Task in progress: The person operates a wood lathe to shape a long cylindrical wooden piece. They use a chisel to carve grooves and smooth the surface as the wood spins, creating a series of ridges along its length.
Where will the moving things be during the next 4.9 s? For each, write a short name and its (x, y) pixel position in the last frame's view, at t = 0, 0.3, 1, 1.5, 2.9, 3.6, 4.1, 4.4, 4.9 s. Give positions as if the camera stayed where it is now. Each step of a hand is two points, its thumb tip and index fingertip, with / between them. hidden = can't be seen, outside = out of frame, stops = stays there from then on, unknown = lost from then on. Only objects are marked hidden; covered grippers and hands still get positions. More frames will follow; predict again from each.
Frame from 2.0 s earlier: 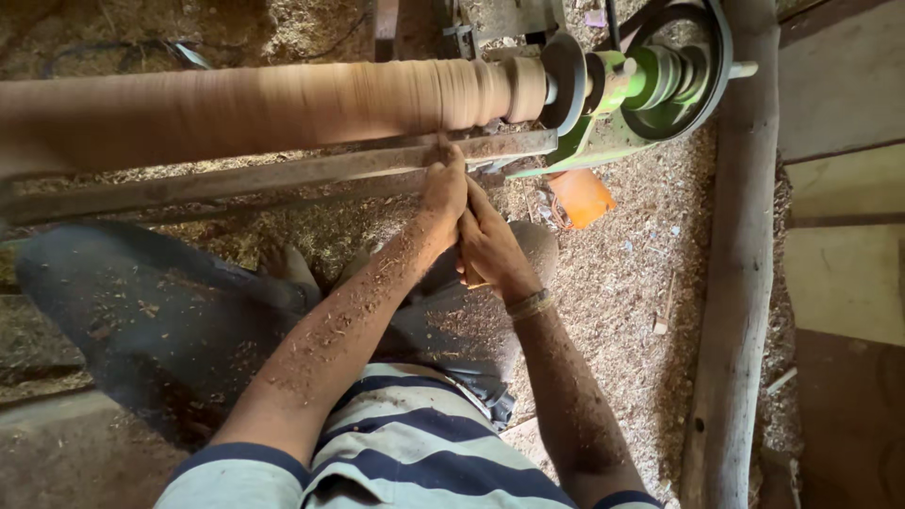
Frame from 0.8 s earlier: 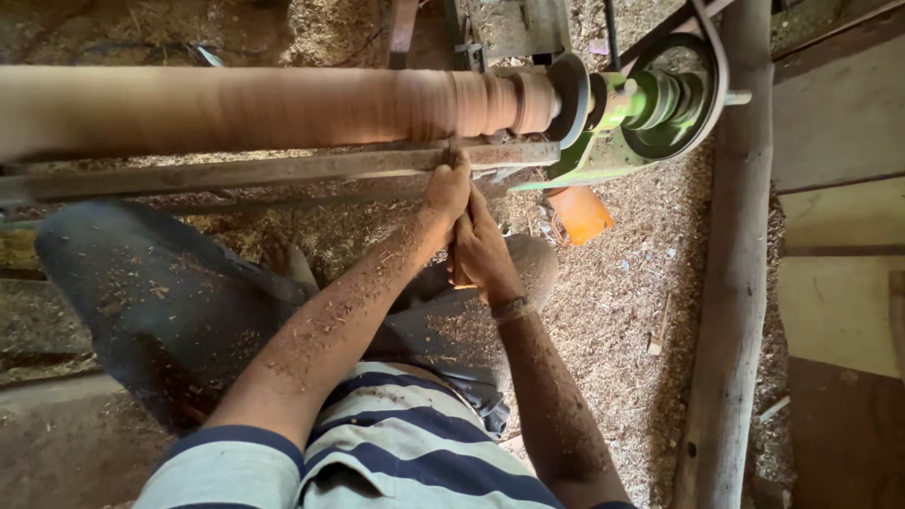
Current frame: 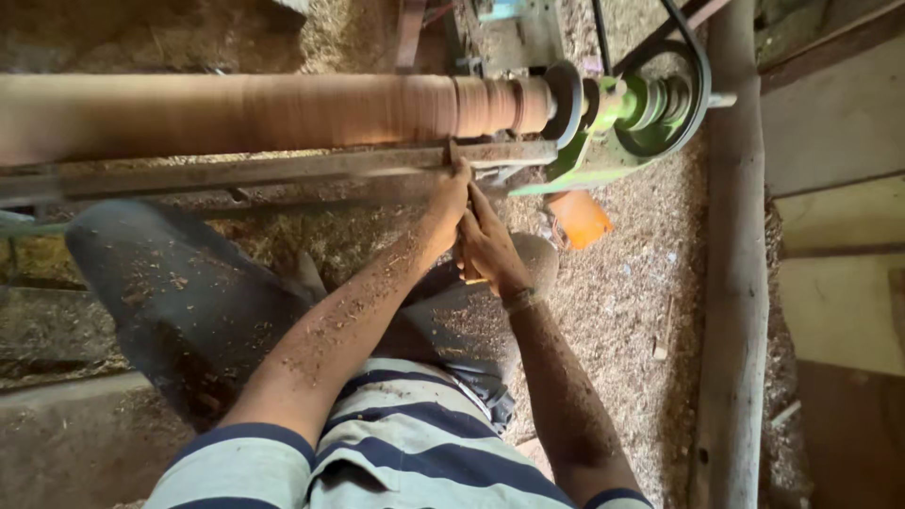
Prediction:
wood-handled turning chisel: (462, 211) (461, 213) (454, 207) (452, 207) (474, 210) (478, 199) (470, 199) (467, 203) (461, 212)
left hand: (460, 159)/(477, 176) (452, 160)/(467, 182) (457, 150)/(473, 182) (464, 160)/(465, 178) (462, 154)/(482, 174) (458, 146)/(476, 173) (444, 138)/(469, 157) (451, 151)/(473, 170) (477, 162)/(466, 185)
right hand: (462, 212)/(463, 179) (463, 207)/(460, 177) (458, 209)/(462, 179) (456, 191)/(467, 165) (476, 198)/(472, 172) (475, 194)/(467, 173) (474, 185)/(467, 164) (464, 194)/(462, 164) (463, 209)/(468, 182)

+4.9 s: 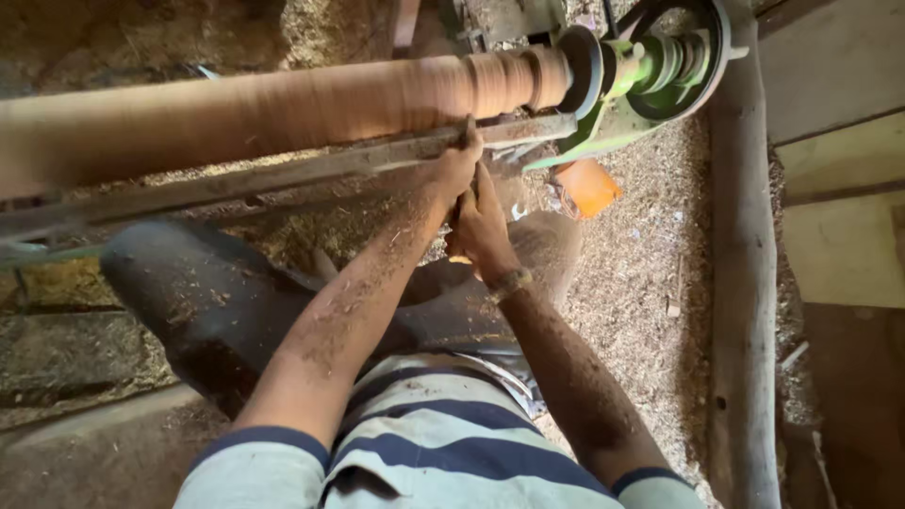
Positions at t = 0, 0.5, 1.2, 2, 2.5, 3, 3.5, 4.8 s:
wood-handled turning chisel: (464, 189) (468, 191) (480, 190) (475, 190) (468, 196) (461, 200) (458, 201) (448, 208)
left hand: (476, 135)/(467, 161) (485, 139)/(485, 166) (481, 146)/(496, 180) (467, 148)/(485, 173) (456, 143)/(476, 163) (464, 144)/(469, 171) (460, 146)/(458, 171) (439, 151)/(451, 170)
right hand: (466, 187)/(469, 158) (472, 174)/(481, 146) (481, 186)/(488, 152) (475, 185)/(476, 154) (471, 190)/(467, 151) (467, 200)/(470, 165) (457, 198)/(455, 163) (444, 211)/(436, 177)

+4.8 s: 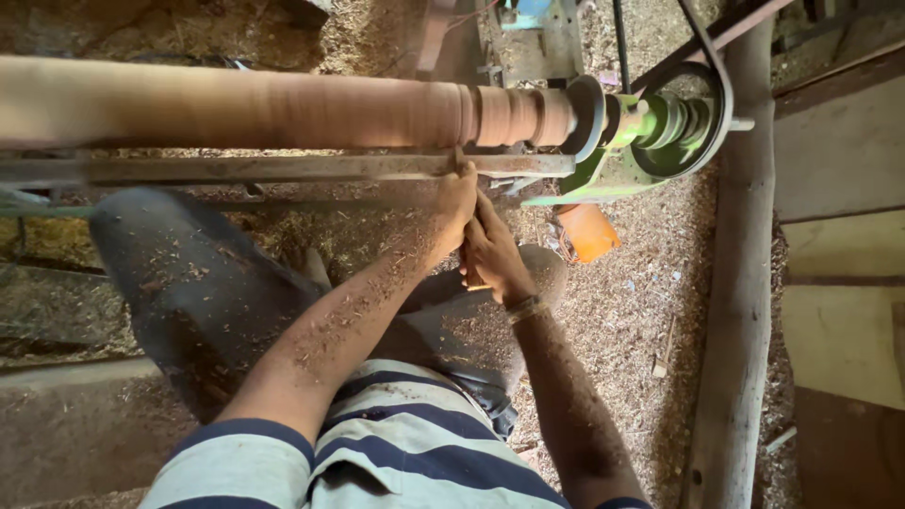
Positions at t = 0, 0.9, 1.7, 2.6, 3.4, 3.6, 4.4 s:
wood-handled turning chisel: (468, 218) (460, 220) (465, 210) (463, 214) (444, 210) (435, 207) (452, 210)
right hand: (467, 218)/(463, 185) (461, 215)/(470, 183) (465, 201)/(472, 172) (463, 209)/(469, 176) (445, 205)/(464, 175) (436, 200)/(459, 176) (452, 189)/(460, 162)

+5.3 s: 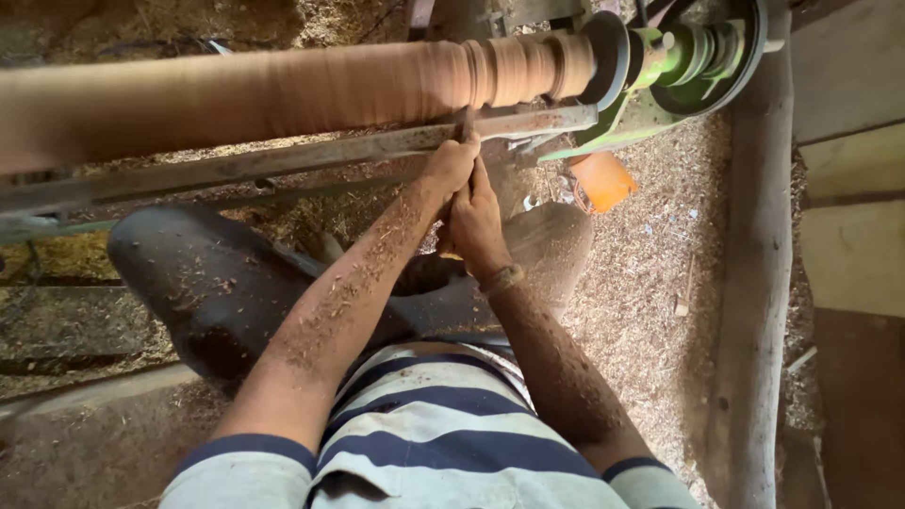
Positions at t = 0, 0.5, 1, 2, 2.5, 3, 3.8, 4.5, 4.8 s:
wood-handled turning chisel: (458, 182) (466, 185) (461, 191) (435, 197) (447, 194) (470, 193) (465, 193) (441, 198) (435, 197)
left hand: (476, 134)/(475, 159) (473, 134)/(466, 157) (470, 135)/(468, 163) (453, 141)/(459, 167) (460, 138)/(463, 165) (456, 138)/(474, 154) (460, 137)/(469, 160) (428, 138)/(447, 163) (432, 137)/(449, 169)
right hand: (464, 173)/(471, 147) (465, 172)/(468, 142) (458, 177)/(460, 146) (431, 190)/(446, 160) (443, 192)/(450, 156) (470, 192)/(467, 159) (456, 188)/(462, 154) (437, 196)/(436, 158) (431, 198)/(436, 160)

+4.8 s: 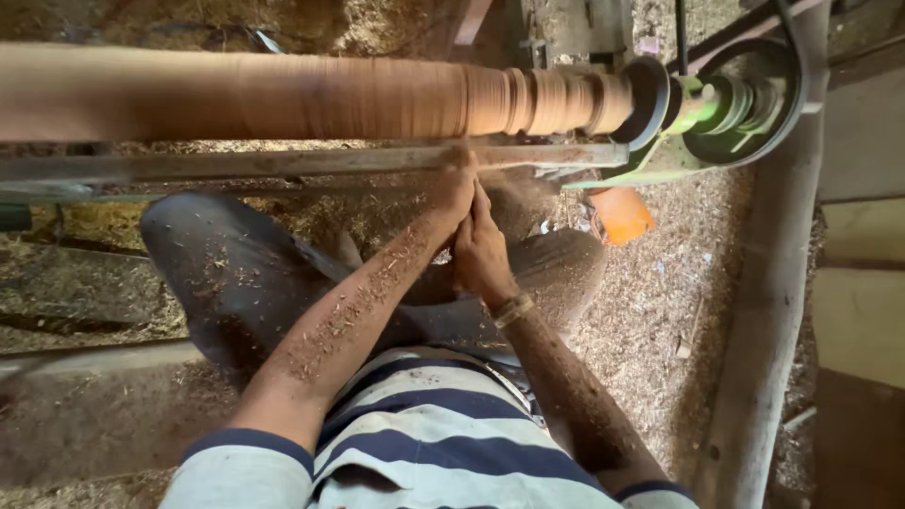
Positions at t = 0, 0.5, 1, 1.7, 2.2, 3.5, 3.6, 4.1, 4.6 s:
wood-handled turning chisel: (464, 215) (450, 210) (474, 223) (469, 223) (480, 216) (461, 218) (462, 222) (481, 231) (460, 220)
left hand: (466, 158)/(478, 190) (479, 159)/(486, 179) (470, 163)/(483, 187) (473, 169)/(482, 197) (485, 167)/(483, 188) (464, 168)/(472, 188) (473, 166)/(480, 200) (467, 169)/(490, 187) (454, 168)/(467, 185)
right hand: (464, 216)/(473, 180) (446, 205)/(458, 178) (475, 221)/(478, 183) (465, 212)/(476, 175) (472, 205)/(477, 174) (460, 214)/(471, 180) (462, 215)/(471, 182) (484, 223)/(479, 186) (457, 216)/(457, 181)

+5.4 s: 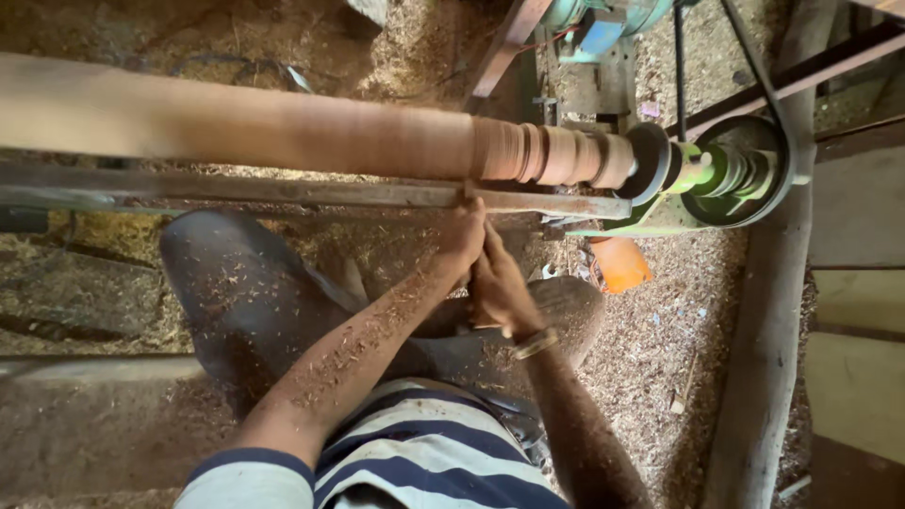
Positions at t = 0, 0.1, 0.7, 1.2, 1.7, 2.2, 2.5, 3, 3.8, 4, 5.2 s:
wood-handled turning chisel: (475, 254) (483, 250) (480, 245) (469, 247) (467, 247) (471, 243) (463, 244) (452, 248) (442, 244) stops
left hand: (480, 200)/(482, 212) (473, 198)/(469, 196) (465, 198)/(458, 192) (467, 188)/(463, 202) (471, 192)/(478, 190) (459, 189)/(446, 174) (450, 188)/(459, 196) (433, 191)/(445, 201) (443, 191)/(452, 209) (450, 190)/(453, 216) (448, 193)/(454, 219)
right hand: (476, 241)/(480, 207) (483, 250)/(481, 218) (480, 245)/(475, 209) (468, 236)/(472, 203) (468, 243)/(476, 210) (470, 239)/(468, 204) (465, 240)/(459, 203) (454, 243)/(451, 206) (447, 247)/(451, 210) (439, 247)/(451, 214) (442, 244)/(459, 205)

